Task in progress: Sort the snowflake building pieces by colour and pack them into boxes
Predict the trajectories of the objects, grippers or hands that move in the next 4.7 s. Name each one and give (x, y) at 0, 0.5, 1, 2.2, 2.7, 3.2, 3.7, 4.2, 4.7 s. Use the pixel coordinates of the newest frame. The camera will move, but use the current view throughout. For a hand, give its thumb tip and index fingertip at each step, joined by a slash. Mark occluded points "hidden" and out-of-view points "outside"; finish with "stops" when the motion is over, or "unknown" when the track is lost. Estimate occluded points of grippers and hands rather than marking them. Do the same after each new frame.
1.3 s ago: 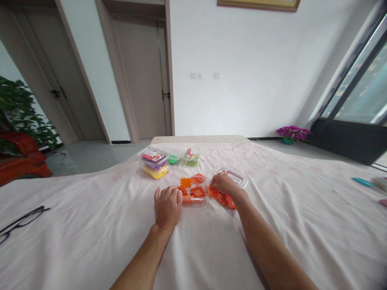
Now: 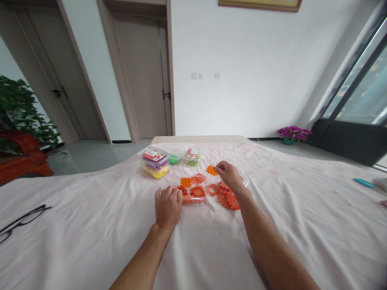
clear plastic box of orange pieces: (192, 194) (191, 194) (190, 194) (184, 191) (183, 191) (187, 192) (187, 192) (187, 193) (182, 193)
solid orange snowflake piece: (212, 170) (191, 179) (186, 183) stops
orange ring snowflake piece: (212, 190) hidden hidden (213, 192) (214, 184) (196, 183) (194, 191) stops
left hand: (179, 192)/(181, 194) (180, 192)/(181, 195) (180, 192)/(181, 194) (167, 189)/(169, 182) (165, 188)/(166, 181) (170, 189)/(172, 183) (170, 189)/(173, 184) (167, 189)/(170, 185) (162, 188)/(165, 185)
right hand: (216, 169)/(217, 171) (196, 178)/(195, 178) (194, 182)/(187, 180) (216, 191)/(213, 187) (218, 181)/(213, 178) (199, 181)/(194, 179) (197, 188)/(194, 187) (221, 182)/(219, 177) (224, 190)/(225, 186)

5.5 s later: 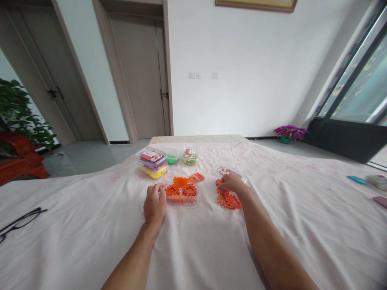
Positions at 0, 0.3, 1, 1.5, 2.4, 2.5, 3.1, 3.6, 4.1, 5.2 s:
solid coral-orange snowflake piece: (221, 185) (219, 183) (179, 187) (177, 189) stops
orange square-frame snowflake piece: hidden (222, 191) (222, 191) (222, 191) (220, 186) (218, 180) (197, 189) (193, 190) stops
orange cut-out snowflake piece: hidden hidden hidden hidden (233, 203) (233, 203) (233, 203) (233, 203) (232, 202) (211, 175)
left hand: (161, 189)/(164, 186) (162, 189)/(165, 186) (168, 189)/(171, 184) (174, 191)/(177, 191) (171, 190)/(175, 189) (171, 190)/(175, 189) (172, 191)/(175, 188) (169, 190)/(171, 186) (165, 188)/(167, 185) (164, 189)/(167, 185)
right hand: (224, 189)/(224, 188) (220, 186)/(222, 182) (184, 192)/(181, 180) (192, 184)/(185, 179) (226, 183)/(221, 180) (223, 178)/(219, 175) (202, 185)/(196, 184) (214, 181)/(209, 176) (229, 204)/(225, 195) (221, 175)/(217, 173)

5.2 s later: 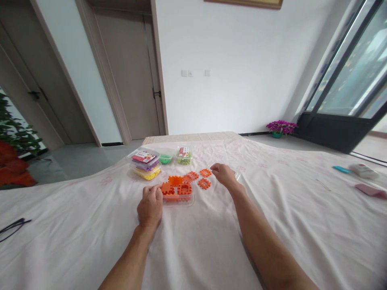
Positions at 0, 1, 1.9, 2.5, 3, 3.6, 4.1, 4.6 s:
clear plastic box of orange pieces: (177, 192) (177, 191) (177, 191) (178, 192) (185, 195) stops
orange cut-out snowflake piece: (206, 172) (206, 175) (204, 173) (202, 172) (187, 178) (186, 181) stops
left hand: (158, 189)/(161, 186) (158, 189)/(161, 186) (158, 189)/(162, 185) (158, 189)/(162, 186) (166, 191)/(169, 187) stops
right hand: (215, 172)/(211, 170) (211, 179)/(208, 178) unknown

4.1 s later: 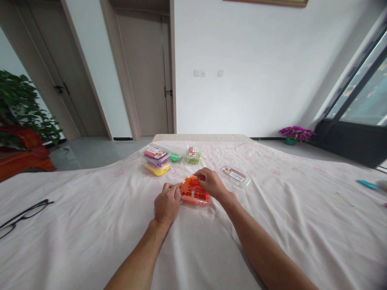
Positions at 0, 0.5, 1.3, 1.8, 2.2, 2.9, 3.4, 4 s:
orange cut-out snowflake piece: (194, 182) (195, 182) (197, 184) (199, 186) (200, 188) (199, 184) stops
left hand: (177, 189)/(180, 186) (176, 189)/(180, 186) (187, 192)/(190, 185) (190, 192)/(191, 184) (190, 191)/(190, 188) stops
right hand: (201, 180)/(195, 178) (199, 179)/(194, 180) (201, 178)/(195, 180) (204, 192)/(202, 189) (204, 194)/(202, 192) (204, 178)/(200, 177) (202, 180)/(200, 181) (200, 180)/(194, 180)

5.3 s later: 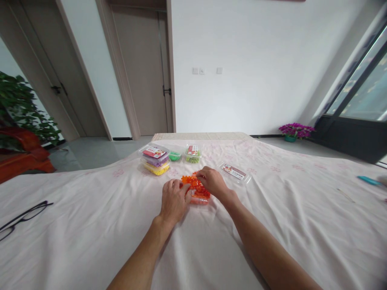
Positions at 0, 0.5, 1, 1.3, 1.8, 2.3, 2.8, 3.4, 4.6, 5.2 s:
orange cut-out snowflake piece: (198, 181) (202, 187) (202, 191) (204, 190) (204, 189) (201, 190) (202, 184) (202, 187) (201, 186) (191, 186)
left hand: (190, 190)/(191, 186) (190, 190)/(190, 187) (200, 201)/(201, 192) (200, 202)/(201, 193) (198, 200)/(201, 195) (194, 195)/(197, 188) (191, 193)/(194, 187) (198, 200)/(202, 194) (192, 194)/(195, 187) (170, 188)/(174, 180)
right hand: (200, 178)/(196, 178) (205, 190)/(201, 186) (210, 193)/(202, 193) (207, 197)/(202, 193) (201, 195)/(201, 191) (208, 189)/(202, 192) (206, 181)/(198, 181) (207, 189)/(202, 188) (204, 180)/(196, 181) (213, 189)/(211, 180)

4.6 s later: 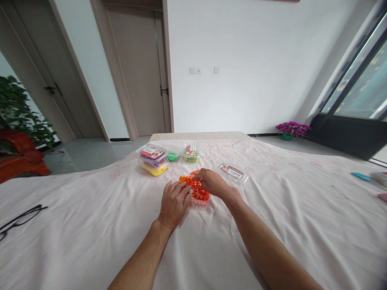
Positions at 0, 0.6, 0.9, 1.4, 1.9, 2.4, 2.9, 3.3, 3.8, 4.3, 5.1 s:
clear plastic box of orange pieces: (194, 193) (191, 194) (175, 190) (182, 188) (182, 188) (180, 188) (176, 187) (177, 188) (178, 188) stops
orange cut-out snowflake piece: (198, 186) (188, 186) stops
orange snowflake piece with small hole: hidden (209, 183) (210, 182) (208, 168) (189, 176) (181, 182) (176, 186) (177, 186) (177, 185) (177, 186) hidden
left hand: (190, 194)/(193, 187) (168, 188)/(172, 181) (154, 187)/(155, 180) (163, 186)/(166, 180) (173, 189)/(174, 190) (172, 186)/(172, 182) (172, 185)/(172, 186) (173, 185)/(171, 189) (174, 187)/(173, 188) (173, 189)/(173, 189) (163, 185)/(160, 174)
right hand: (202, 180)/(194, 180) (211, 188)/(209, 179) (212, 187)/(210, 183) (210, 171)/(205, 166) (192, 177)/(189, 173) (190, 182)/(182, 180) (179, 190)/(179, 195) (183, 187)/(179, 191) (183, 190)/(179, 192) (184, 190)/(180, 195) (201, 178)/(200, 170)

